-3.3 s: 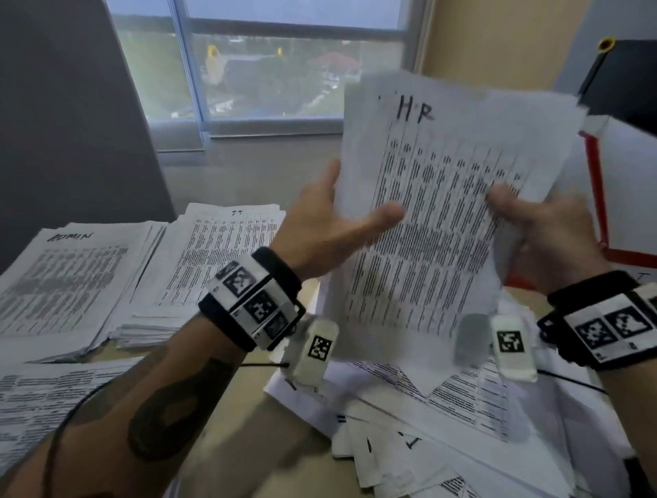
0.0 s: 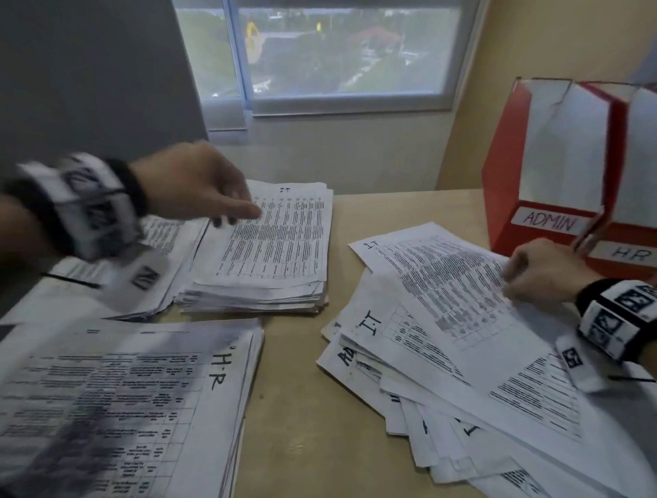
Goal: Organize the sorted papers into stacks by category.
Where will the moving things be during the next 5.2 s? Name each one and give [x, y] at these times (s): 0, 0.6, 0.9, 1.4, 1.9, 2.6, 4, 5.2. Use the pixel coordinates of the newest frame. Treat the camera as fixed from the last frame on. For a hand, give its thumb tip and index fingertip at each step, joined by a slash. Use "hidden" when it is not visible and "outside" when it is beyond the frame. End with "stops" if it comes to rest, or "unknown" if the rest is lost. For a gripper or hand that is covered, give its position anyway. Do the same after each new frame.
bundle of printed sheets marked IT: [452, 298] [521, 366] [492, 348] [482, 281] [476, 305] [471, 300] [467, 308] [468, 316]
left hand: [262, 216]/[242, 221] [389, 328]/[367, 296] [376, 263]/[381, 256] [426, 235]/[418, 227] [414, 240]/[380, 185] [412, 241]/[390, 211] [397, 227]/[403, 228] [383, 209]/[393, 252]
right hand: [499, 295]/[504, 282] [573, 326]/[548, 307] [487, 304]/[499, 254] [531, 235]/[529, 237] [538, 258]/[549, 243] [522, 261]/[511, 265] [510, 260]/[510, 251] [523, 267]/[522, 252]

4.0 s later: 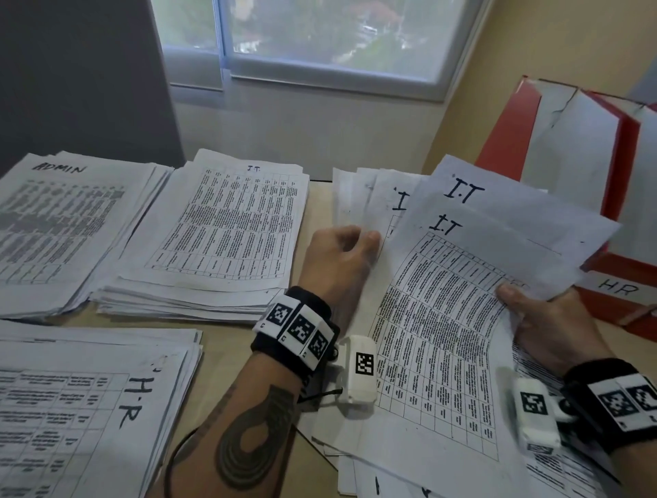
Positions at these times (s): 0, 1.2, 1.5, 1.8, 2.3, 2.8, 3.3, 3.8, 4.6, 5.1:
bundle of printed sheets marked IT: [441, 329] [445, 341] [438, 340] [438, 339] [462, 332] [449, 339] [445, 343] [445, 345] [451, 351] [541, 266]
left hand: [377, 233]/[382, 235] [362, 211]/[368, 266] [401, 263]/[385, 225] [388, 259]/[374, 193] [380, 230]/[370, 233] [385, 238]/[363, 191] [366, 212]/[363, 188] [384, 210]/[387, 179] [376, 212]/[382, 212] [481, 263]/[461, 233]
right hand: [496, 284]/[495, 271] [511, 296]/[509, 275] [517, 293]/[526, 277] [512, 301]/[503, 274] [542, 285]/[563, 265] [515, 300]/[519, 265] [515, 304]/[506, 248] [517, 299]/[505, 255] [513, 304]/[507, 282] [609, 196]/outside

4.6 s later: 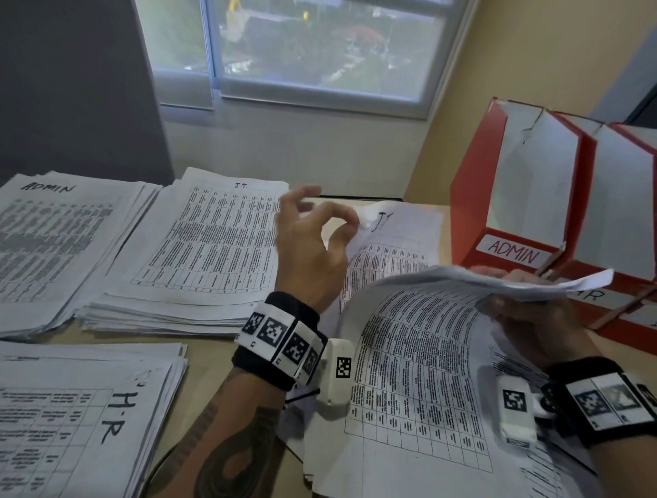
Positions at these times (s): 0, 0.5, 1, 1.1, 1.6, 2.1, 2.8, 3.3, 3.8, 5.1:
bundle of printed sheets marked IT: [419, 354] [495, 273] [487, 240] [481, 244] [454, 211] [210, 197] [204, 245] stops
bundle of printed sheets marked IT: hidden hidden [405, 403] [405, 403] [405, 403] [405, 403] [405, 403] [392, 349] [428, 323] [455, 384]
left hand: [351, 225]/[356, 224] [445, 271]/[428, 242] [410, 231]/[388, 212] [403, 248]/[381, 259] [386, 236]/[365, 258] [170, 214]/[148, 220] [297, 296]/[281, 286] [310, 326]/[289, 314] [359, 233]/[357, 238] [382, 253]/[375, 257]
right hand: [484, 309]/[479, 289] [557, 207]/[608, 195] [524, 215]/[547, 193] [503, 244]/[520, 246] [483, 254]/[484, 246] [401, 345]/[412, 315] [385, 304]/[424, 271] [402, 281]/[405, 272] [469, 229]/[481, 218] [503, 257]/[510, 256]

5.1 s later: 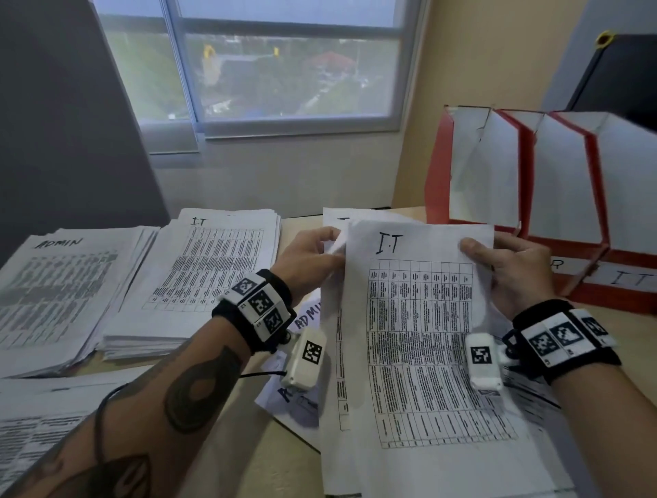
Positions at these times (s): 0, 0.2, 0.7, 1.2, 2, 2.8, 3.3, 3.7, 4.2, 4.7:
bundle of printed sheets marked IT: [426, 349] [420, 345] [398, 325] [430, 303] [422, 344] [433, 348] [427, 365] [414, 367] [409, 372] [395, 365]
left hand: [357, 254]/[352, 258] [355, 243]/[349, 271] [337, 222]/[357, 259] [337, 253]/[338, 268] [329, 239]/[338, 252] [335, 267]/[353, 229] [342, 240]/[340, 251] [340, 245]/[340, 258] [325, 268]/[321, 271] [324, 286]/[304, 289]
right hand: [461, 242]/[468, 240] [462, 234]/[471, 234] [464, 244]/[462, 243] [528, 237]/[525, 227] [457, 235]/[462, 230] [516, 237]/[516, 228] [381, 290]/[380, 249] [367, 313]/[368, 282] [370, 339]/[358, 289] [352, 317]/[349, 301]

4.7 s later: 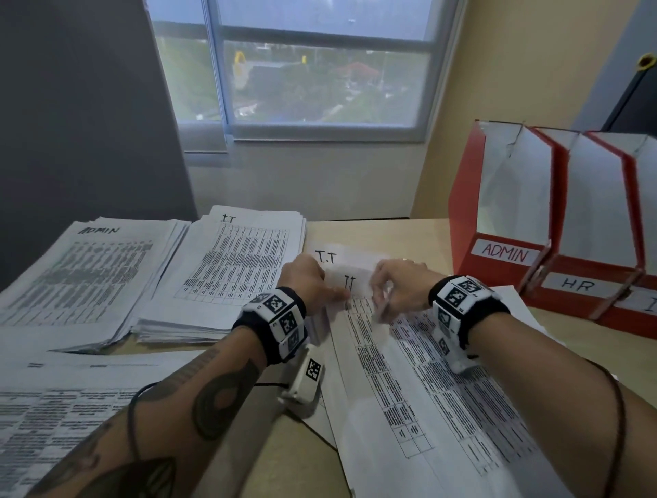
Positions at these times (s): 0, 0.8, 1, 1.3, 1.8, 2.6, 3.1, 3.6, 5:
bundle of printed sheets marked IT: [421, 375] [418, 348] [425, 366] [425, 364] [433, 370] [435, 373] [422, 368] [426, 379] [418, 390]
left hand: [350, 291]/[330, 292] [356, 272]/[345, 281] [366, 282]/[356, 277] [369, 280]/[363, 281] [371, 276]/[367, 283] [370, 263]/[355, 273] [352, 287]/[359, 245] [372, 273]/[368, 241] [353, 248]/[363, 238]
right hand: [376, 324]/[373, 308] [395, 267]/[395, 266] [390, 278]/[383, 259] [385, 266]/[385, 256] [391, 274]/[390, 255] [403, 286]/[407, 278] [425, 294]/[423, 290] [398, 287]/[395, 284] [413, 296]/[409, 296]

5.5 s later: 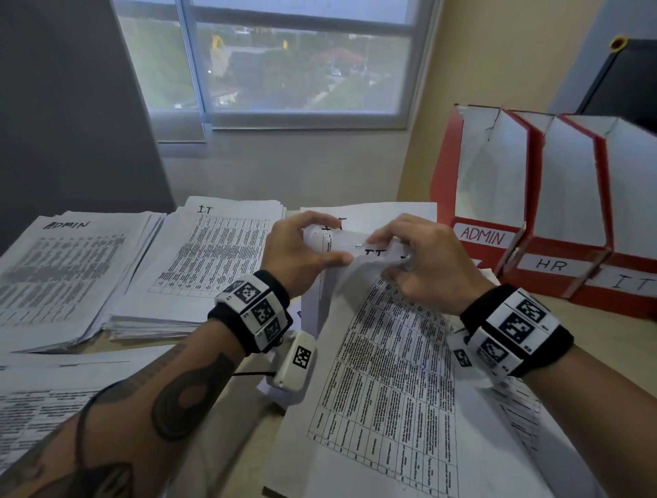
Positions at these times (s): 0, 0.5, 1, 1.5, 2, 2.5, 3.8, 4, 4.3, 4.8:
bundle of printed sheets marked IT: [390, 370] [385, 364] [391, 370] [386, 367] [382, 367] [386, 346] [408, 218] [425, 189] [412, 207] [243, 195]
left hand: [360, 257]/[342, 227] [349, 250]/[350, 230] [352, 251]/[356, 230] [351, 260]/[349, 225] [336, 244]/[336, 206] [356, 243]/[374, 237] [378, 210]/[353, 210] [382, 194]/[367, 190] [379, 248]/[367, 249] [211, 217]/[191, 232]
right hand: [386, 274]/[372, 243] [384, 274]/[375, 233] [389, 275]/[361, 237] [396, 268]/[393, 258] [389, 274]/[398, 266] [401, 255]/[403, 251] [461, 201]/[467, 183] [481, 185]/[491, 159] [444, 236]/[463, 250] [403, 308]/[411, 284]

